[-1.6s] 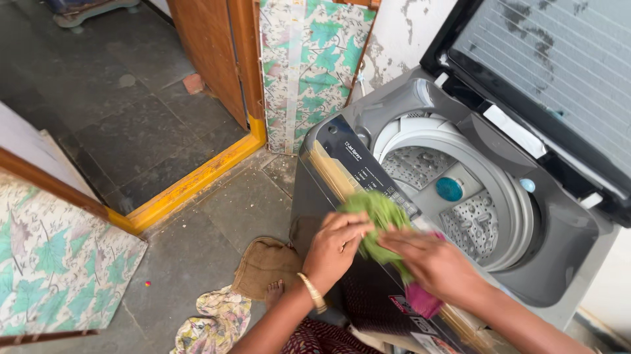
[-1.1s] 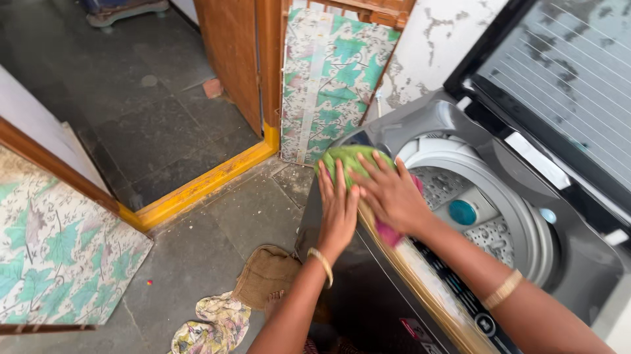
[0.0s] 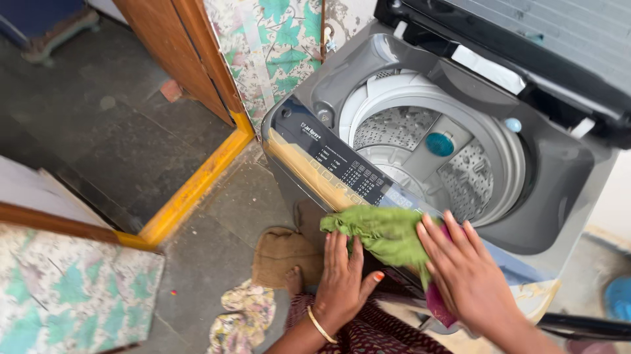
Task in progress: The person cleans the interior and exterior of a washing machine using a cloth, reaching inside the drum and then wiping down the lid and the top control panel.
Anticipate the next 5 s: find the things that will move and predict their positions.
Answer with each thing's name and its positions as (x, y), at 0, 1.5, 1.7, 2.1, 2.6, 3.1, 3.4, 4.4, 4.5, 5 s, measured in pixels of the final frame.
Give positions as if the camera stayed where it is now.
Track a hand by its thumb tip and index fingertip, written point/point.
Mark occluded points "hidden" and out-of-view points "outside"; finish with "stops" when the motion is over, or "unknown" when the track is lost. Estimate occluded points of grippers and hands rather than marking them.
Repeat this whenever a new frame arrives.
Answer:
green and magenta cloth: (392, 239) (468, 230) (437, 211) (544, 259) (575, 174) (557, 215) (575, 169) (566, 201) (574, 180) (567, 165)
left hand: (381, 274)/(354, 236) (443, 268)/(452, 231) (410, 264)/(426, 215) (547, 255)/(530, 256) (578, 204)/(575, 194) (555, 230)/(550, 217) (570, 196)/(572, 173) (566, 249)/(560, 225) (578, 231)/(572, 199) (586, 211)/(591, 175)
right hand: (429, 269)/(423, 225) (440, 266)/(484, 236) (421, 261)/(449, 234) (562, 291)/(559, 276) (594, 191)/(589, 186) (566, 246)/(561, 238) (582, 195)/(583, 190) (589, 216)/(576, 197) (600, 192)/(587, 172) (610, 135)/(603, 121)

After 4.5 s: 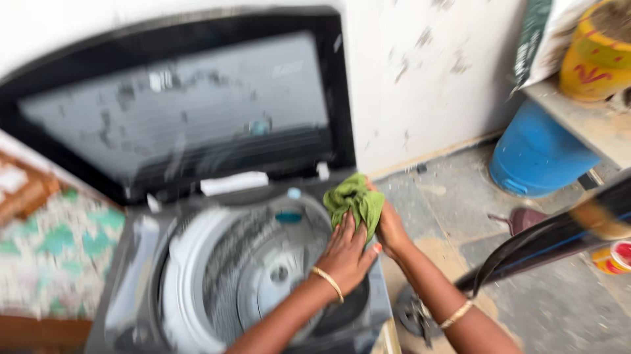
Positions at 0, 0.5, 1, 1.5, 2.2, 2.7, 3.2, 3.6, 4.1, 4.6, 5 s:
green and magenta cloth: (354, 204) (353, 182) (352, 190) (382, 285) (441, 331) (403, 87) (344, 32) (314, 55) (51, 57) (51, 51) (229, 20)
glass washing machine lid: (192, 113) (192, 113) (192, 113) (192, 113) (192, 113) (197, 117) (213, 118) (202, 128) (237, 120) (231, 120) (228, 121)
left hand: (380, 248)/(364, 218) (379, 218)/(362, 187) (375, 225)/(366, 199) (384, 351)/(386, 302) (339, 331)/(364, 292) (169, 52)/outside (50, 59)/(73, 63) (14, 81)/(42, 77) (40, 82)/(88, 110) (30, 88)/(80, 119) (21, 93)/(62, 124)
right hand: (376, 195)/(362, 182) (363, 134)/(353, 126) (350, 146)/(345, 134) (394, 255)/(384, 233) (471, 320)/(438, 286) (460, 52)/(462, 37) (292, 24)/outside (264, 20)/(277, 21) outside/(3, 60) outside/(21, 70) (174, 20)/(209, 36)

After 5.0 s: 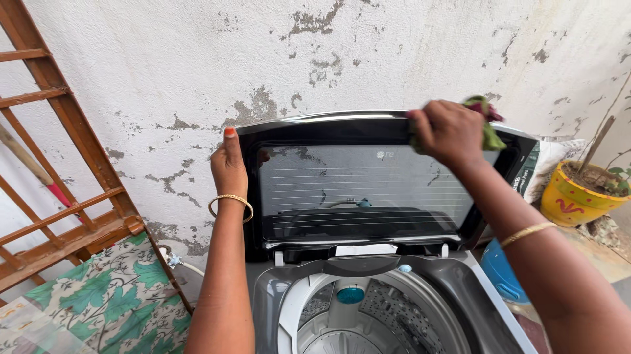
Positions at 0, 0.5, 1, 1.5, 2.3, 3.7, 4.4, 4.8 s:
green and magenta cloth: (471, 122) (468, 127) (273, 108) (402, 117) (510, 145) (478, 229) (460, 217) (504, 165)
glass washing machine lid: (373, 185) (371, 186) (382, 183) (372, 185) (353, 182) (348, 181) (355, 183) (358, 182)
left hand: (230, 134)/(231, 165) (228, 130)/(230, 164) (222, 135)/(230, 144) (208, 130)/(219, 163) (201, 130)/(211, 162) (206, 132)/(201, 139) (200, 131)/(209, 163) (205, 129)/(216, 161)
right hand: (415, 111)/(426, 125) (435, 87)/(436, 109) (183, 107)/(204, 115) (356, 107)/(372, 117) (497, 115)/(492, 115) (482, 218)/(491, 216) (431, 214)/(439, 189) (500, 163)/(504, 150)

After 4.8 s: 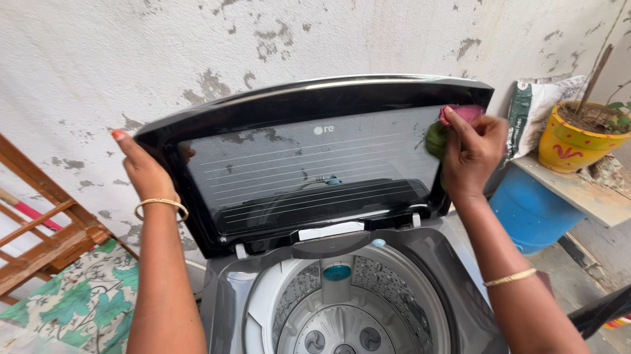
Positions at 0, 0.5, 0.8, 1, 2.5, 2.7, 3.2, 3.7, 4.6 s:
green and magenta cloth: (452, 130) (435, 140) (260, 159) (212, 168) (219, 211) (274, 227) (237, 242) (395, 218) (219, 264)
glass washing machine lid: (315, 165) (321, 165) (320, 166) (318, 167) (273, 176) (272, 177) (279, 177) (294, 172) (305, 167)
left hand: (117, 136)/(144, 166) (123, 138)/(148, 172) (147, 138)/(171, 167) (155, 141)/(182, 168) (157, 124)/(190, 125) (158, 126)/(192, 129) (154, 121)/(187, 127) (150, 118)/(182, 127) (149, 124)/(169, 108)
right hand: (449, 129)/(450, 113) (416, 150)/(439, 123) (251, 176)/(242, 145) (222, 188)/(194, 161) (221, 229)/(210, 210) (270, 243)/(258, 235) (231, 259)/(219, 240) (396, 229)/(385, 212) (221, 281)/(194, 266)

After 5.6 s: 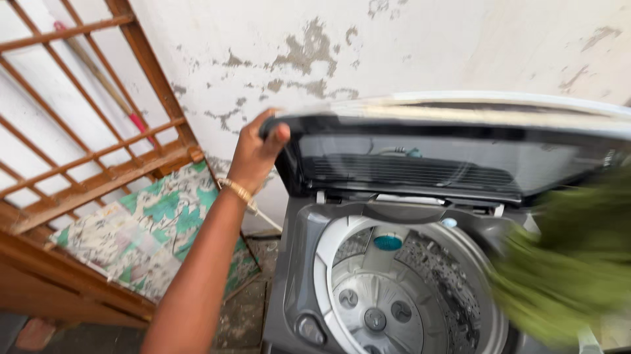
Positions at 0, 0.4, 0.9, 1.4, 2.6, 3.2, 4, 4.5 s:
green and magenta cloth: (567, 261) (453, 237) (492, 263) (616, 281) (387, 286) (394, 300) (338, 212) (333, 150)
glass washing machine lid: (454, 149) (428, 213) (437, 220) (441, 227) (422, 237) (427, 244) stops
left hand: (285, 131)/(291, 124) (286, 244)/(296, 208) (295, 248)/(301, 209) (305, 263)/(308, 220) (303, 322)/(303, 287) (365, 296)/(361, 252) (346, 241)/(337, 214) (334, 158)/(334, 147)
right hand: (550, 232)/(551, 185) (442, 269)/(418, 246) (494, 276)/(493, 245) (615, 302)/(610, 269) (428, 259)/(387, 250) (429, 313)/(397, 300) (352, 244)/(348, 214) (341, 166)/(341, 150)

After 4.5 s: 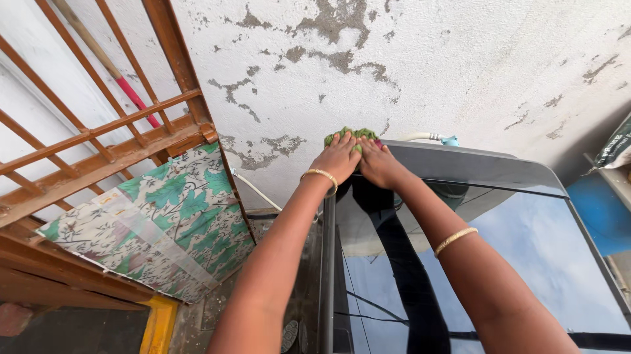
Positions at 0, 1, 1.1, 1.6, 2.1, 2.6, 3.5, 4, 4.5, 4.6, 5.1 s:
green and magenta cloth: (353, 140) (344, 210) (343, 225) (351, 308) (361, 147) (431, 149) (494, 148) (354, 136) (423, 138) (456, 141) (531, 156)
left hand: (356, 151)/(353, 136) (342, 237)/(340, 204) (340, 262)/(338, 224) (338, 349)/(346, 306) (365, 170)/(361, 148) (434, 170)/(429, 150) (493, 163)/(487, 151) (355, 149)/(351, 136) (426, 156)/(423, 140) (456, 160)/(455, 144) (534, 177)/(538, 158)
right hand: (361, 160)/(360, 139) (347, 245)/(346, 210) (345, 268)/(346, 228) (353, 353)/(353, 314) (371, 170)/(367, 151) (442, 170)/(439, 154) (502, 166)/(500, 157) (362, 149)/(362, 137) (434, 155)/(435, 140) (463, 160)/(465, 147) (543, 176)/(542, 164)

